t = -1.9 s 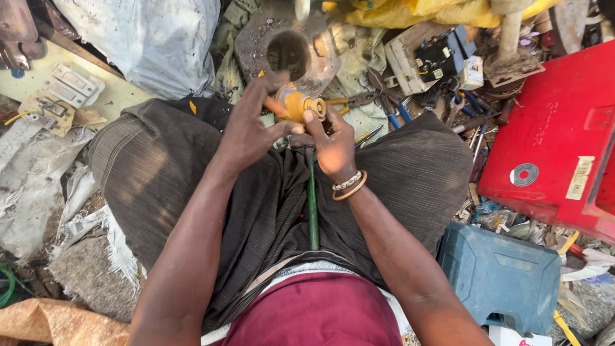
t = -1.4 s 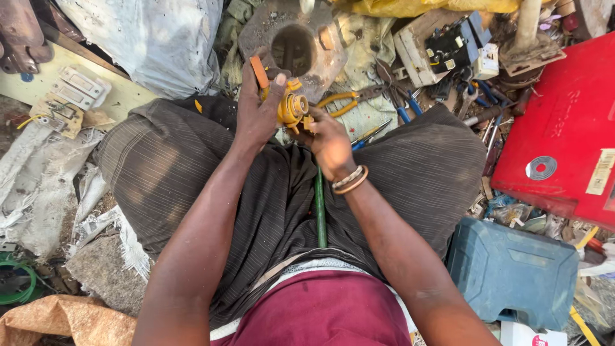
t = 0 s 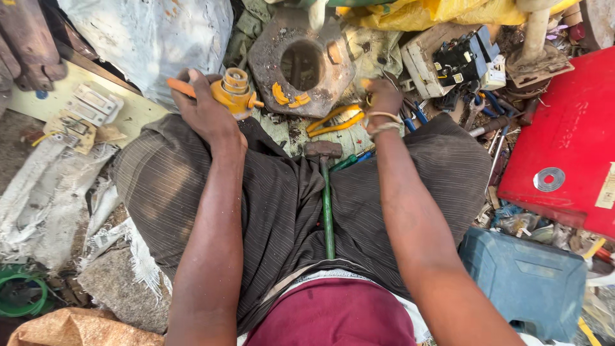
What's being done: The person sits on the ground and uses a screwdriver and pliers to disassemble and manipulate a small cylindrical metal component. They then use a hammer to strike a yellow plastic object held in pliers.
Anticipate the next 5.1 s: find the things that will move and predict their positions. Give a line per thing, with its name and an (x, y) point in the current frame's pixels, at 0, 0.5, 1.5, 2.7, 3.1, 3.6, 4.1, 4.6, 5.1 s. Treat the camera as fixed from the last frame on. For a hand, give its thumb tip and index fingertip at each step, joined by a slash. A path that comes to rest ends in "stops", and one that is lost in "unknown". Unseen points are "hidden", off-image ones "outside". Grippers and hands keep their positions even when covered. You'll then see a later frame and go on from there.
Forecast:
yellow gas regulator with orange hose stub: (229, 94) (237, 90) (221, 100) (240, 84) (241, 84) (254, 91) (270, 97) (287, 117) (291, 114)
broken yellow plastic pieces: (290, 97) (284, 86) hidden hidden hidden hidden hidden hidden hidden
left hand: (192, 72)/(195, 70) (196, 70)/(200, 67) (232, 52)/(230, 46) (203, 55)/(202, 50) (206, 56)/(209, 55) (217, 61)/(226, 53) (240, 61)/(252, 67) (294, 86)/(285, 72) (299, 89)/(290, 78)
right hand: (369, 86)/(369, 84) (276, 97)/(282, 79) outside (410, 83)/(409, 81) (401, 103)/(402, 88) (382, 113)/(388, 101) (289, 113)/(289, 102) (294, 124)/(296, 108) (302, 118)/(300, 111)

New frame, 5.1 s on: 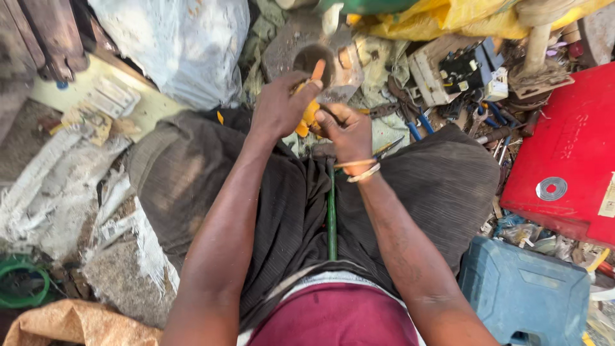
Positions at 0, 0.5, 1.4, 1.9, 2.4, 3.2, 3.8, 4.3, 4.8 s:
yellow gas regulator with orange hose stub: (307, 108) (316, 92) (310, 90) (314, 94) (316, 95) (301, 100) (312, 90) stops
left hand: (318, 82)/(308, 74) (330, 94)/(324, 60) (321, 84)/(318, 50) (331, 86)/(320, 57) (331, 91)/(321, 60) (314, 72)/(303, 57) (322, 87)/(315, 59) stops
right hand: (318, 112)/(316, 105) (344, 90)/(322, 87) (341, 94)/(323, 105) (333, 104)/(319, 102) (334, 101)/(316, 108) (308, 116)/(312, 102) (330, 98)/(314, 95) (329, 93)/(312, 98) (330, 98)/(314, 101)

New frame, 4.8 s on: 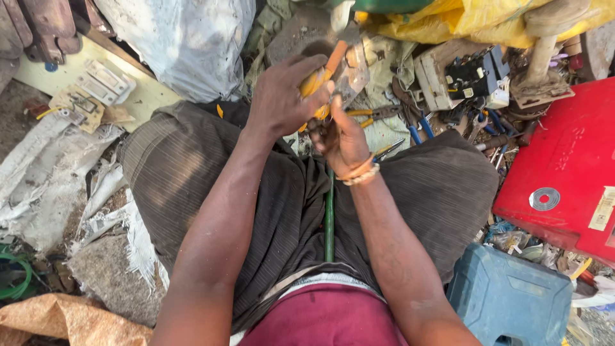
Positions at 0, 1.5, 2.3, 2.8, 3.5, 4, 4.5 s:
yellow gas regulator with orange hose stub: (316, 92) (316, 90) (309, 85) (305, 86) (308, 94) (298, 62) (273, 89)
left hand: (330, 86)/(320, 58) (333, 94)/(330, 55) (301, 49)/(314, 59) (296, 60)/(300, 56) (309, 68)/(303, 60) (277, 49)/(270, 24) (246, 64)/(287, 53)
right hand: (337, 102)/(320, 103) (331, 113)/(320, 95) (337, 90)/(319, 91) (316, 90)/(307, 99) (339, 101)/(326, 103) (216, 175)/(228, 113) (342, 120)/(353, 102)

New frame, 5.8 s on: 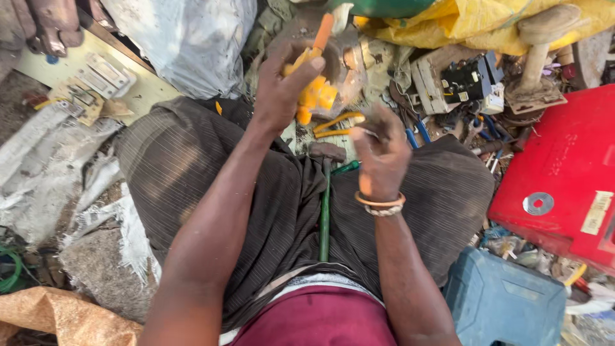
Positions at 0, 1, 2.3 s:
yellow gas regulator with orange hose stub: (313, 90) (313, 100) (257, 60)
left hand: (319, 67)/(314, 48) (314, 67)/(323, 75) (235, 39)/(253, 34)
right hand: (351, 131)/(372, 106) (313, 118)/(332, 90) (389, 152)/(404, 148)

